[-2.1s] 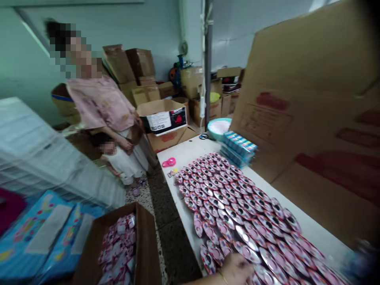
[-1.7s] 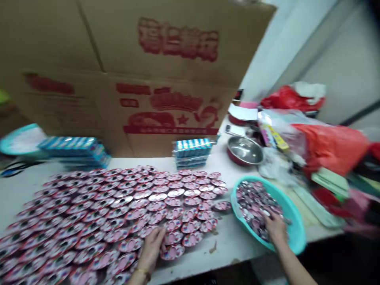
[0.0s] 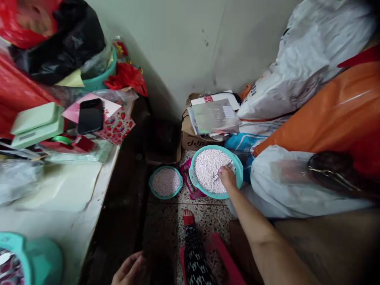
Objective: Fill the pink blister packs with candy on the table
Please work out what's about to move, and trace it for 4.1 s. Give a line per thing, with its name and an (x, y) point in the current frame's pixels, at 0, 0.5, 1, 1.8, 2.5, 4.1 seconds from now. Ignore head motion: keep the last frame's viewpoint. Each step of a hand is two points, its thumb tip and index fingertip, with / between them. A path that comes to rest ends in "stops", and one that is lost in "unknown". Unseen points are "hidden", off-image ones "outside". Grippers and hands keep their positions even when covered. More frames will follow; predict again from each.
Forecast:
small round pink and silver candy cup: (220, 171) (218, 165) (216, 165) (178, 182) hidden hidden
left hand: (143, 257)/(143, 253) (161, 234)/(158, 233) (159, 238)/(156, 237) (144, 256)/(148, 250) unknown
right hand: (221, 171)/(220, 171) (216, 167)/(217, 165) (215, 168)/(214, 166) (179, 185)/(177, 179) unknown

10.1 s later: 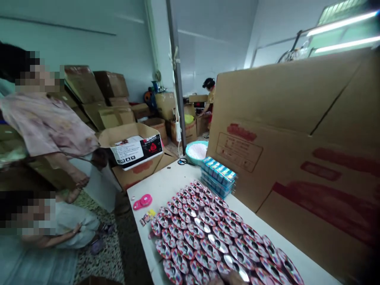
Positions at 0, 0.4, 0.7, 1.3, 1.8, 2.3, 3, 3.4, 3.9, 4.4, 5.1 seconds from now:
handful of pink and silver candy cups: outside outside outside (237, 280) outside (168, 199) (231, 279) outside (244, 264) (233, 256) (219, 246)

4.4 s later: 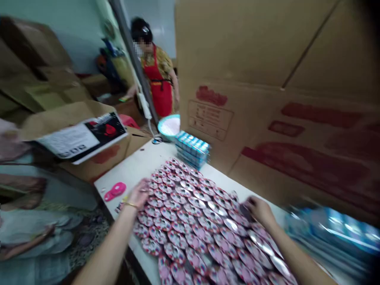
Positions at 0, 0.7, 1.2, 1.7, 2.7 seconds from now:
handful of pink and silver candy cups: (204, 223) (191, 219) (203, 223) (192, 219) hidden
right hand: (245, 202)/(245, 205) (235, 201)/(237, 192) (211, 211)/(209, 213) (224, 200)/(225, 193) (227, 196)/(228, 198)

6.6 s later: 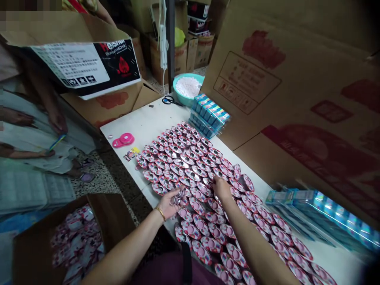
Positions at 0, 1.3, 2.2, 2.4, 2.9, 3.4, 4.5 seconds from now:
handful of pink and silver candy cups: (178, 199) (190, 213) (187, 196) (183, 196) (176, 200) (175, 200) (178, 192)
left hand: (180, 191)/(183, 188) (194, 199)/(198, 203) (193, 187)/(193, 188) (188, 188)/(187, 187) (181, 189)/(181, 189) (181, 191)/(181, 189) (182, 183)/(184, 182)
right hand: (213, 184)/(213, 182) (195, 206)/(193, 201) unknown

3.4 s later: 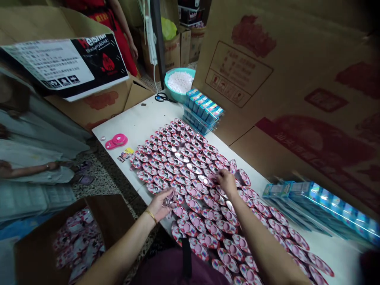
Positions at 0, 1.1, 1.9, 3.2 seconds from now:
handful of pink and silver candy cups: (168, 200) (172, 192) (178, 176) (179, 171)
left hand: (174, 191)/(174, 189) (175, 182)/(178, 181) (180, 169)/(181, 167) (180, 163)/(185, 162)
right hand: (214, 176)/(213, 176) (215, 158)/(215, 158) (210, 147)/(211, 145) (202, 155)/(202, 151)

